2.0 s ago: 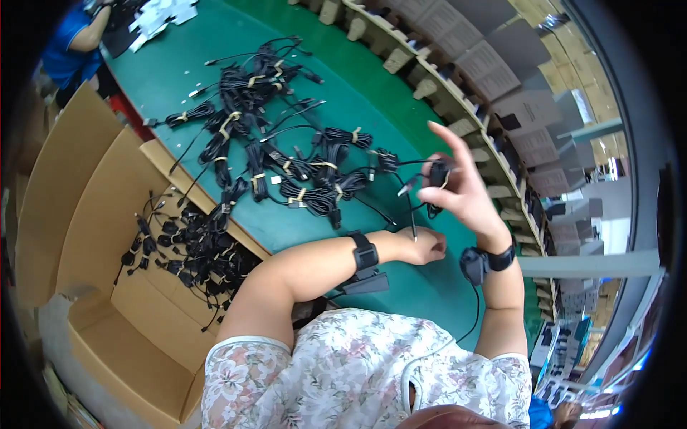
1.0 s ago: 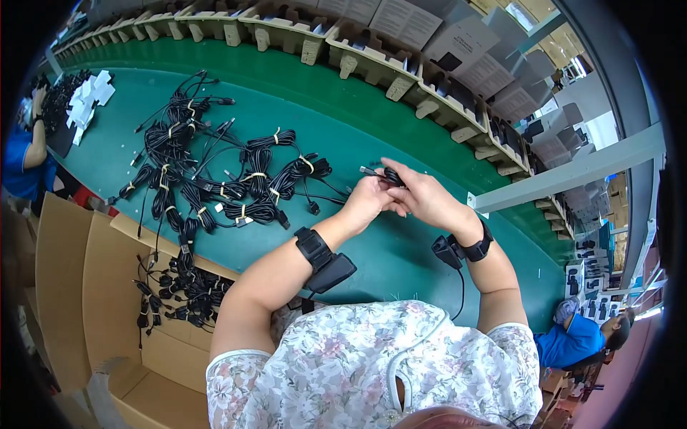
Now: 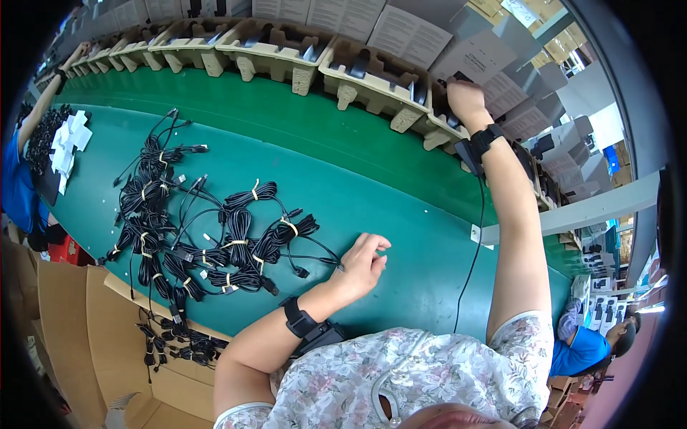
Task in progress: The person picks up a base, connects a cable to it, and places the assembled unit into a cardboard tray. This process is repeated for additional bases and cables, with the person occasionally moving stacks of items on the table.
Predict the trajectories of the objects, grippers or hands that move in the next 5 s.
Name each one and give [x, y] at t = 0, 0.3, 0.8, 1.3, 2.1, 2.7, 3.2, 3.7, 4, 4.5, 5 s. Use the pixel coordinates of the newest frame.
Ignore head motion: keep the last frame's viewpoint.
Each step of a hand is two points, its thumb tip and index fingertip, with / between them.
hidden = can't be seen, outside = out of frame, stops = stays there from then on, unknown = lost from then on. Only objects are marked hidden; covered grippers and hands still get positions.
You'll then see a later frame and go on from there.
left hand: [380, 259]/[384, 246] [378, 256]/[384, 245] [377, 257]/[383, 247] [377, 257]/[384, 248] [368, 252]/[371, 244] [375, 249]/[379, 244] [399, 297]/[405, 293] [389, 309]/[395, 308] [385, 305]/[392, 303] [379, 305]/[387, 302] [377, 306]/[382, 305]
right hand: [451, 93]/[451, 95] [449, 98]/[447, 99] [449, 95]/[450, 94] [436, 94]/[446, 93] [441, 111]/[441, 105] [462, 291]/[467, 286] [465, 332]/[468, 330] [464, 335]/[465, 333] stops

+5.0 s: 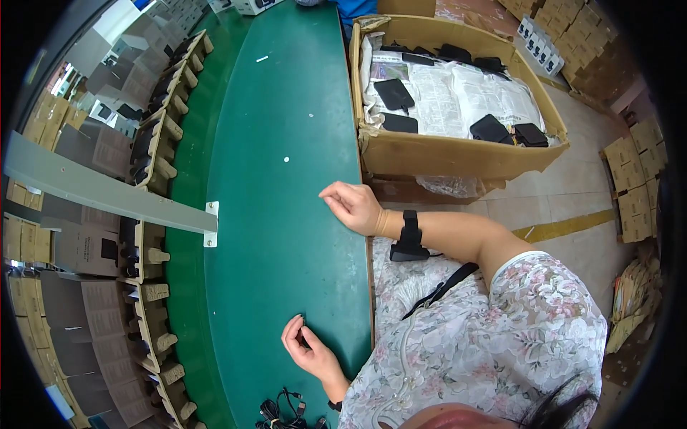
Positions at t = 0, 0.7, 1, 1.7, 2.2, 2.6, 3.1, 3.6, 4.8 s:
stack of black bases: [530, 135] [530, 135] [528, 137] [524, 141] [516, 145] [480, 136] [390, 90] [265, 260] [251, 284]
left hand: [303, 329]/[301, 323] [252, 303]/[258, 296] [235, 285]/[239, 278] [236, 291]/[240, 286] [238, 293]/[244, 287] [242, 288]/[248, 284] [254, 304]/[258, 299] [328, 353]/[311, 357] [323, 358]/[300, 388]
right hand: [329, 199]/[325, 195] [392, 114]/[385, 113] [485, 124]/[497, 120] [522, 125]/[526, 131] [516, 134]/[519, 139] [482, 127]/[479, 120] [402, 80]/[393, 71] [251, 261]/[234, 247] [249, 342]/[221, 358]

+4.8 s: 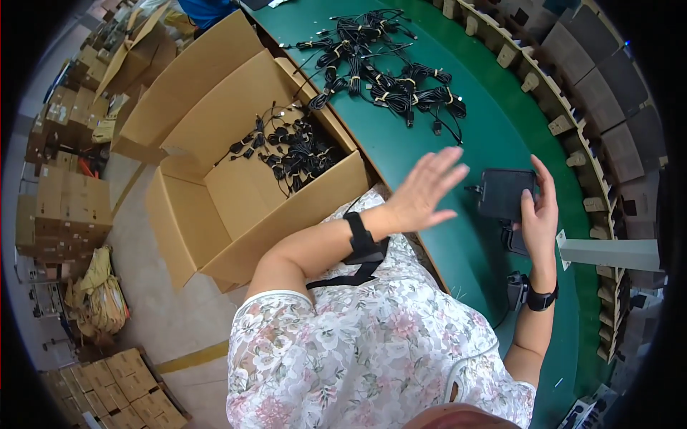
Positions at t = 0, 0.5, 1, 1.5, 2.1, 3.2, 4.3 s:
coiled black cable: [442, 100] [442, 100] [442, 100] [442, 100] [437, 110] [509, 175] [614, 165]
stack of black bases: [508, 204] [505, 242] stops
flat black base: [507, 193] [524, 186] [620, 184] [602, 183] hidden hidden hidden
left hand: [448, 198]/[464, 167] [514, 206]/[520, 199] [504, 201]/[508, 196] [500, 178]/[503, 176] [510, 196]/[517, 190] [510, 176]/[518, 170] [489, 178]/[499, 161]
right hand: [523, 191]/[533, 159] [541, 189]/[541, 183] [634, 194]/[638, 197] [612, 194]/[616, 200] [445, 115]/[445, 97] [509, 173]/[516, 165] [612, 170]/[616, 167]

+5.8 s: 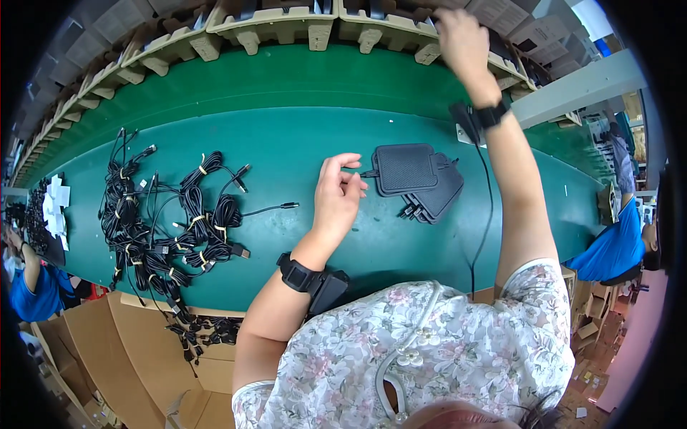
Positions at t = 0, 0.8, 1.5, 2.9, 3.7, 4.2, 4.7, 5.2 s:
coiled black cable: [202, 171] [202, 171] [202, 171] [286, 92] [365, 172] [433, 0] outside hidden
flat black base: [406, 168] [391, 140] [436, 11] hidden hidden hidden hidden hidden
left hand: [356, 177]/[356, 159] [377, 173]/[355, 147] [374, 177]/[355, 152] [366, 160]/[365, 147] [348, 150]/[369, 166] [348, 148]/[361, 144] [349, 158]/[361, 155] [349, 157]/[359, 154]
right hand: [434, 36]/[437, 21] [413, 129]/[416, 122] [449, 11]/[459, 12] [286, 112]/[290, 101] [361, 167]/[332, 152] [434, 5]/outside outside [426, 9]/[427, 10]

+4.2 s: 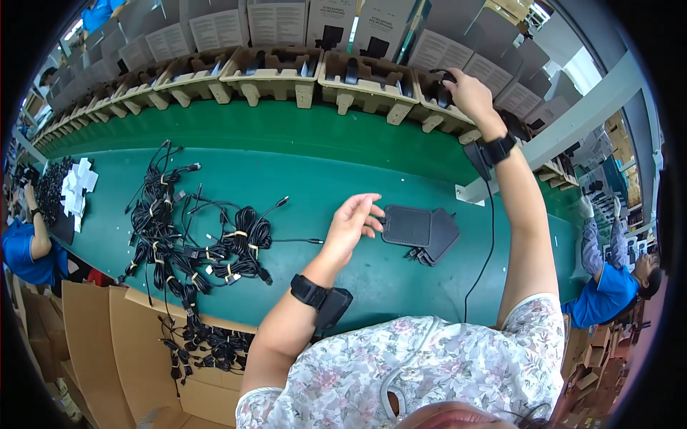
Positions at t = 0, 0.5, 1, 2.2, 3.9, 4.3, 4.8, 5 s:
flat black base: [407, 225] [407, 225] [407, 225] [407, 225] [407, 225] [407, 225] [408, 232] [394, 203]
left hand: [367, 199]/[377, 198] [367, 208]/[375, 207] [367, 207]/[374, 207] [369, 209]/[373, 208] [362, 207]/[365, 207] [374, 213]/[375, 205] [377, 231]/[390, 214] [387, 227]/[386, 212]
right hand: [445, 82]/[447, 69] [441, 72]/[441, 70] [438, 84]/[439, 84] [436, 87]/[434, 84] [385, 421]/outside [441, 325]/[434, 306] [417, 218]/[412, 198] [414, 193]/[407, 191]

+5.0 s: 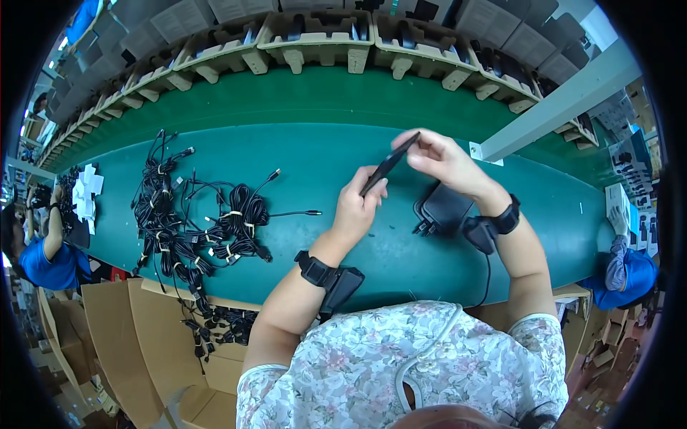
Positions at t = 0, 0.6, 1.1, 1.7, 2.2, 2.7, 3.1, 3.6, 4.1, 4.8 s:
coiled black cable: [254, 211] [254, 211] [254, 211] [272, 209] [368, 124] [417, 77] [439, 21] hidden hidden hidden
flat black base: [390, 164] [455, 32] hidden hidden hidden hidden hidden hidden hidden hidden
left hand: [388, 190]/[385, 173] [390, 193]/[385, 177] [398, 188]/[391, 175] [408, 191]/[410, 182] [364, 157]/[372, 154] [372, 174]/[367, 156] [376, 179]/[372, 163] [374, 180]/[372, 165] stops
right hand: [408, 152]/[402, 150] [467, 20]/[474, 21] [381, 41]/[382, 33] [270, 212]/[263, 200] [374, 116]/[367, 123] [419, 90]/[425, 68] [441, 24]/[441, 16] [425, 28]/[426, 31] [426, 38]/[430, 37] [438, 95]/[433, 78]

